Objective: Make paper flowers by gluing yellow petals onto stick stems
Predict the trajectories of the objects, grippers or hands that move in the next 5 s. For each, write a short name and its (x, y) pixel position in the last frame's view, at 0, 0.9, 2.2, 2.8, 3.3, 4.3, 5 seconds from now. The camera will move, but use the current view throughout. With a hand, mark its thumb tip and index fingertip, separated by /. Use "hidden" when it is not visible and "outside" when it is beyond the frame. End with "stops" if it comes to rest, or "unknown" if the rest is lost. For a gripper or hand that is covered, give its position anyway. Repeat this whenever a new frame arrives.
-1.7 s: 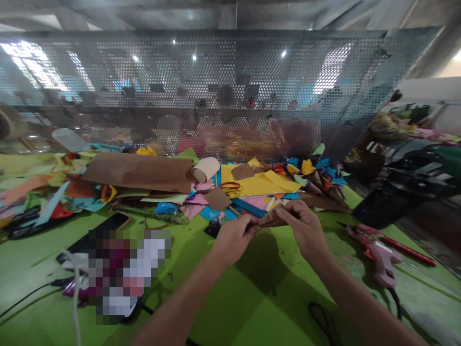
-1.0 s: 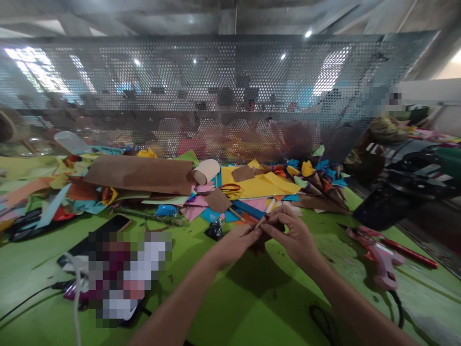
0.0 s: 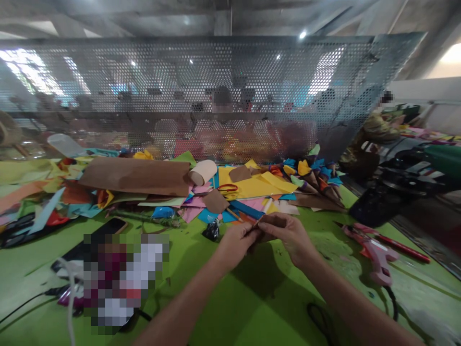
small brown paper piece: (258, 227) (271, 219) (269, 219) (263, 226) (264, 217) (229, 194) (211, 190)
left hand: (262, 229)/(255, 243) (255, 228)/(254, 231) (257, 227)/(253, 234) (260, 228)/(254, 237) (257, 223)/(255, 230) (228, 200)/(228, 207) (210, 194)/(212, 199)
right hand: (260, 225)/(261, 222) (275, 208)/(277, 205) (274, 209)/(277, 207) (264, 217)/(263, 219) (258, 224)/(257, 218) (272, 208)/(274, 215) (235, 199)/(235, 194)

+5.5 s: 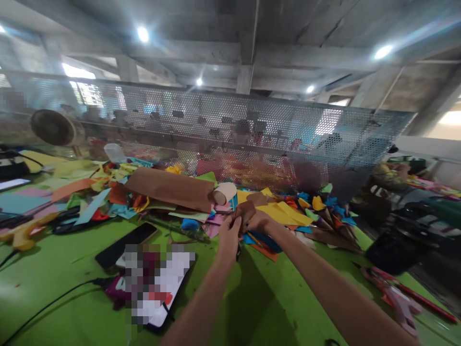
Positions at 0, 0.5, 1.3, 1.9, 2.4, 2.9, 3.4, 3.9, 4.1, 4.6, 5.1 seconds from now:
small brown paper piece: (244, 213) (240, 210) (269, 226) (259, 218) (263, 222) (264, 223) (272, 233) (272, 232) (273, 232) (270, 232) (280, 241)
yellow and red handled scissors: (264, 218) (274, 224) (286, 256) (296, 251) (295, 253) (296, 255) (295, 256) (295, 256) (295, 256) (303, 245) (311, 241)
left hand: (244, 217)/(243, 219) (239, 214)/(238, 217) (268, 231)/(265, 233) (255, 223)/(252, 231) (257, 226)/(254, 234) (256, 226)/(253, 236) (268, 233)/(260, 244) (271, 232)/(263, 241) (269, 232)/(260, 243) (275, 233)/(270, 237) (282, 245)/(281, 243)
right hand: (239, 216)/(237, 211) (270, 215)/(268, 211) (283, 250)/(276, 253) (295, 264)/(279, 241) (291, 263)/(278, 250) (287, 263)/(279, 256) (288, 267)/(278, 249) (286, 265)/(282, 256) (285, 264)/(284, 258) (292, 247)/(287, 240) (292, 252)/(294, 236)

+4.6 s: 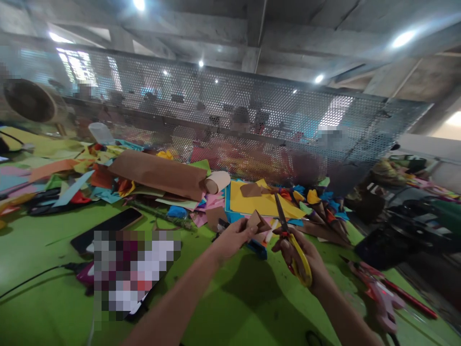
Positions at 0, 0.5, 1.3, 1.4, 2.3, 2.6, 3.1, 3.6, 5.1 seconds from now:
small brown paper piece: (258, 223) (268, 233) (268, 238) (267, 239) (277, 237) (266, 249) (273, 234) (272, 237) (249, 217)
yellow and red handled scissors: (290, 238) (295, 236) (292, 242) (293, 241) (302, 236) (290, 242) (297, 239) (292, 239) (280, 253)
left hand: (262, 225)/(258, 228) (269, 237)/(269, 235) (268, 234)/(270, 237) (268, 234)/(268, 242) (269, 233)/(271, 243) (267, 233)/(277, 251) (273, 239)/(271, 237) (270, 240)/(269, 238) (250, 218)/(245, 224)
right hand: (279, 239)/(276, 232) (279, 245)/(283, 228) (277, 245)/(284, 232) (277, 245)/(284, 232) (287, 235)/(297, 225) (276, 245)/(284, 231) (282, 243)/(289, 230) (278, 243)/(285, 229) (273, 252)/(260, 236)

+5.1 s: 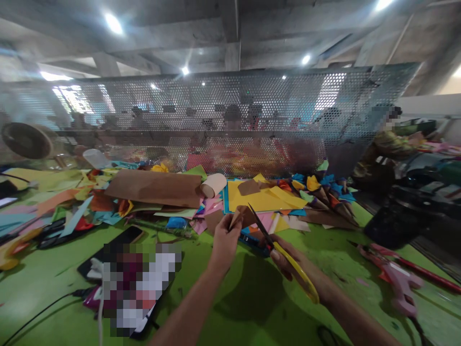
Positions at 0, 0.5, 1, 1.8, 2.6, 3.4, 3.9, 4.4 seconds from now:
small brown paper piece: (243, 217) (243, 217) (243, 217) (242, 215) (235, 212) (236, 212) (236, 213) (242, 217)
yellow and red handled scissors: (278, 250) (277, 248) (277, 248) (277, 248) (274, 249) (276, 250) (277, 250) (284, 232)
right hand: (269, 250)/(258, 234) (270, 248)/(259, 234) (269, 248)/(261, 246) (267, 251)/(264, 248) (266, 255)/(266, 247) (267, 254)/(262, 246) (269, 254)/(266, 248) (288, 239)/(283, 223)

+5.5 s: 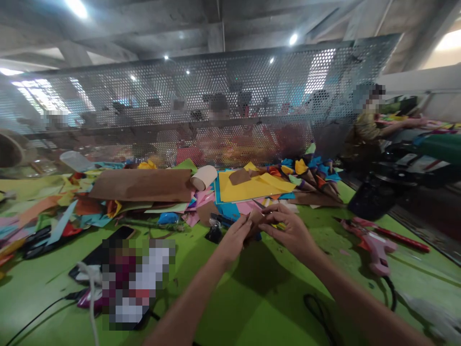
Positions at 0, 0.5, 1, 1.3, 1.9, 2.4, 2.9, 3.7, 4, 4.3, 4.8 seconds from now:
small brown paper piece: (254, 219) (262, 219) (264, 212) (265, 211) (267, 210) (265, 214) stops
left hand: (257, 222)/(256, 225) (258, 223)/(263, 226) (247, 215)/(246, 226) (248, 220)/(251, 224) (247, 223)/(252, 222) (253, 228)/(254, 235) (252, 230)/(255, 240) (258, 227)/(261, 237) (254, 227)/(255, 236) (253, 227)/(254, 236) (255, 226)/(257, 239)
right hand: (261, 224)/(263, 227) (262, 221)/(261, 223) (273, 209)/(277, 214) (274, 208)/(275, 213) (277, 206)/(276, 210) (275, 208)/(273, 211) (275, 208)/(273, 211) (270, 213)/(268, 216) (267, 217)/(265, 216) (266, 219)/(270, 222) (270, 213)/(273, 215)

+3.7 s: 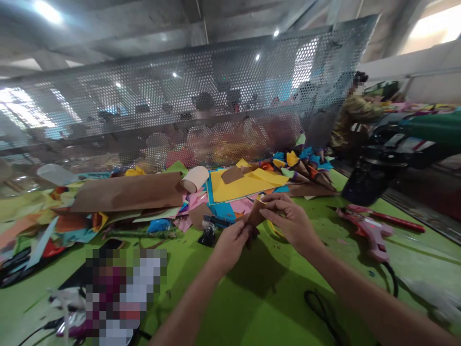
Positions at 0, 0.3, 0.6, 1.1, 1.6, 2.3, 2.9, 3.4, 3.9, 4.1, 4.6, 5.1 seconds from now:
left hand: (252, 225)/(256, 236) (248, 225)/(250, 235) (247, 226)/(249, 235) (248, 224)/(252, 238) (245, 223)/(248, 219) (240, 222)/(242, 222) (242, 223)/(245, 228) (241, 223)/(243, 228) (246, 225)/(248, 222) (245, 224)/(248, 222) (244, 224)/(247, 231) (247, 223)/(248, 234)

